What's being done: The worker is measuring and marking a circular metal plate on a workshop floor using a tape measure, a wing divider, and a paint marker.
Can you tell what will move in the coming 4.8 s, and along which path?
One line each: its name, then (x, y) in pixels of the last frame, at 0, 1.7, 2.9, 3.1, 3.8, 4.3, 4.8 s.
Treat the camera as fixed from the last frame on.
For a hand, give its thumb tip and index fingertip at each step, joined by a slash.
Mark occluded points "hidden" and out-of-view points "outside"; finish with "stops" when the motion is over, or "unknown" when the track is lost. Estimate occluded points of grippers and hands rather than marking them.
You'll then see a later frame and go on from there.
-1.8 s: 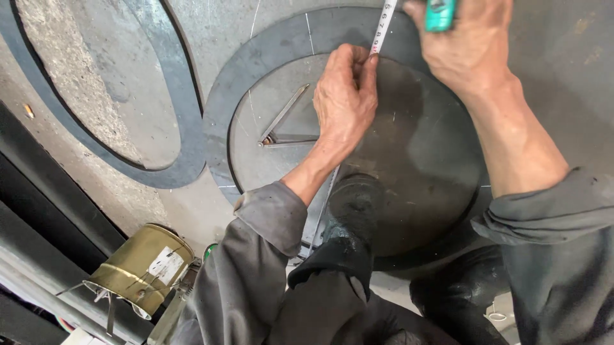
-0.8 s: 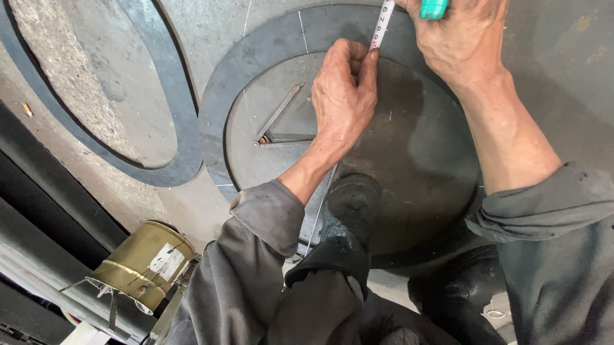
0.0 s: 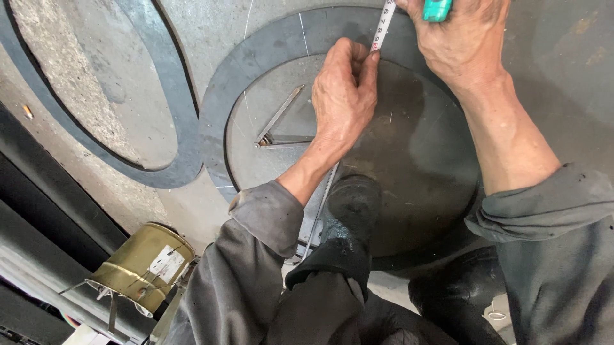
white tape measure: (378, 41) (380, 42) (379, 43) (380, 44) (379, 42) (362, 45) (308, 51)
green paint marker: hidden hidden (438, 31) (436, 32) (436, 32) (471, 19) (476, 34)
left hand: (375, 53)/(360, 61) (376, 56)/(362, 64) (376, 56)/(365, 62) (376, 56)/(365, 62) (375, 56)/(364, 61) (357, 58)/(347, 61) (310, 61)/(306, 70)

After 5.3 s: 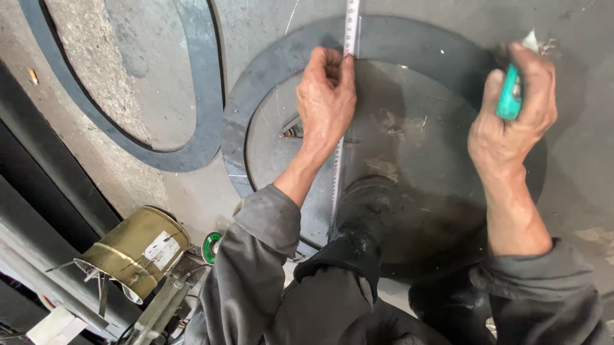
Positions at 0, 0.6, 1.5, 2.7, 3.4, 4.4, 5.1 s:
circular metal ring plate with white marks: (312, 38) (298, 53) (319, 56) (314, 70) stops
white tape measure: (349, 46) (357, 54) (370, 68) (377, 85) stops
green paint marker: (513, 84) (431, 11) (500, 73) (436, 63) (429, 70) (421, 73) (422, 74)
left hand: (349, 55)/(341, 63) (357, 63)/(347, 72) (364, 81)/(355, 85) (372, 96)/(362, 98) stops
right hand: (497, 74)/(514, 53) (418, 23)/(421, 19) (479, 70)/(497, 50) (417, 69)/(420, 59) (411, 73)/(417, 67) (403, 81)/(408, 67) (405, 80)/(411, 70)

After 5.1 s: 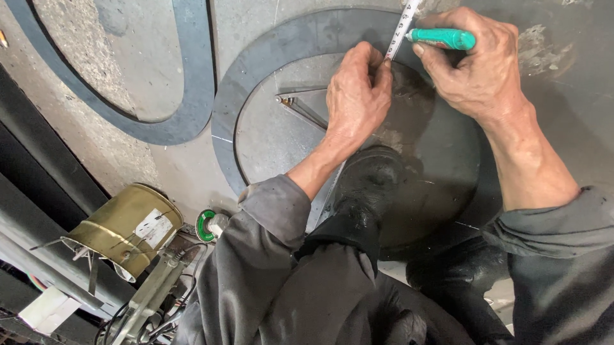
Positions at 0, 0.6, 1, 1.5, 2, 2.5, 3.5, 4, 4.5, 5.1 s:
circular metal ring plate with white marks: (319, 33) (319, 33) (319, 33) (319, 33) (386, 41) (377, 41) (402, 33) (349, 42) stops
white tape measure: (391, 53) (392, 52) (393, 51) (390, 50) (302, 37) (227, 96) (354, 58) (388, 61) stops
green paint marker: (441, 37) (442, 38) (444, 37) (501, 55) (536, 193) (539, 112) (558, 164) (572, 152) (545, 60) (513, 32)
left hand: (386, 64)/(377, 66) (386, 64)/(376, 66) (388, 63)/(378, 66) (380, 58)/(370, 62) (296, 43)/(290, 36) (232, 104)/(224, 107) (350, 69)/(343, 74) (383, 72)/(374, 72) (384, 73)/(376, 76) (387, 76)/(379, 78)
right hand: (421, 45)/(429, 33) (422, 44)/(430, 34) (424, 44)/(430, 35) (479, 65)/(486, 48) (481, 196)/(521, 196) (492, 132)/(528, 119) (501, 168)/(542, 166) (507, 154)/(571, 149) (499, 77)/(549, 57) (498, 49)/(500, 50)

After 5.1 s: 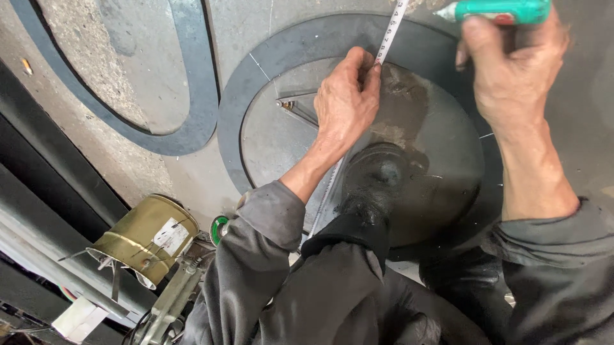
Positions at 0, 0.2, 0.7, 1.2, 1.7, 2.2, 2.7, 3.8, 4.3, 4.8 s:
green paint marker: (497, 11) (466, 18) (458, 19) (451, 24) (443, 29) (449, 28) (447, 28) (435, 38) stops
right hand: (484, 30)/(486, 31) (449, 25)/(457, 23) (437, 29)/(445, 27) (432, 33)/(441, 27) (426, 39)/(433, 27) (429, 38)/(436, 24) (428, 38)/(436, 30) (419, 45)/(426, 36) (416, 46)/(421, 36) (417, 46)/(418, 38)

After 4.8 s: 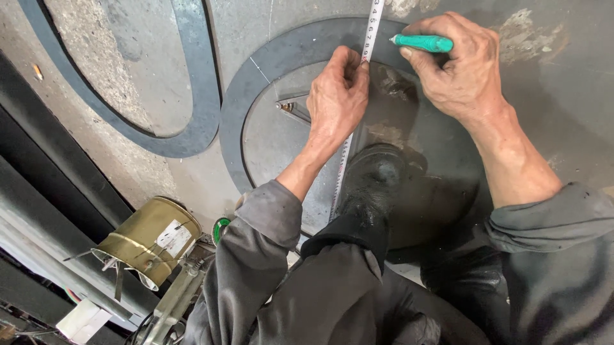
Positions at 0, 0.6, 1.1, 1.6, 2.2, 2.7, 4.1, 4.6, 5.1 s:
circular metal ring plate with white marks: (322, 40) (322, 40) (322, 40) (401, 44) (412, 34) (401, 31) stops
white tape measure: (366, 56) (368, 55) (356, 51) (325, 41) (332, 44) (326, 48) (410, 69) stops
green paint marker: (423, 42) (425, 43) (542, 88) (529, 155) (543, 143) (552, 81) (523, 82) stops
left hand: (366, 65)/(357, 67) (367, 65)/(360, 67) (352, 59)/(347, 62) (324, 44)/(316, 47) (332, 55)/(323, 60) (327, 60)/(318, 66) (404, 77)/(392, 78) stops
right hand: (408, 48)/(410, 39) (411, 48)/(413, 40) (515, 93)/(526, 76) (483, 163)/(523, 150) (493, 150)/(543, 138) (522, 85)/(539, 70) (503, 81)/(513, 72) (509, 82)/(513, 75) (508, 82)/(512, 74)

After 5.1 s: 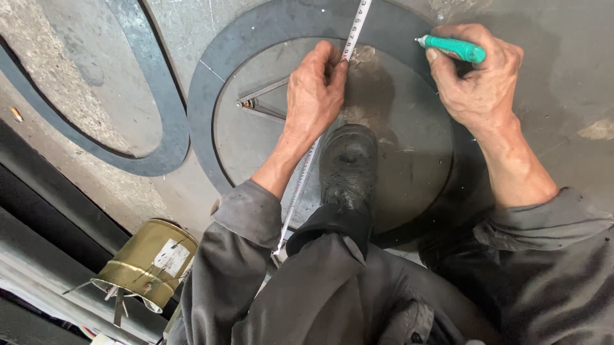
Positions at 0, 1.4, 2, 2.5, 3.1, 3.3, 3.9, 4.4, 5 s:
circular metal ring plate with white marks: (321, 18) (369, 25) outside outside outside outside stops
white tape measure: (347, 54) (192, 166) outside outside outside outside outside stops
green paint marker: (452, 47) (513, 100) (543, 162) (595, 92) (594, 110) (611, 108) (610, 72) (599, 77) (596, 77)
metal wing divider: (257, 103) (257, 103) (257, 103) (257, 103) (257, 103) (257, 103) (257, 103) (259, 80) (257, 79)
left hand: (344, 61)/(334, 65) (220, 161)/(191, 167) (257, 30)/outside outside outside outside outside (277, 69)/(260, 49) (274, 81)/(267, 64)
right hand: (440, 50)/(441, 42) (462, 124)/(510, 89) (481, 179)/(526, 158) (528, 104)/(595, 85) (547, 105)/(601, 101) (597, 98)/outside (593, 63)/(605, 54) (585, 67)/(594, 62) (581, 70)/(592, 63)

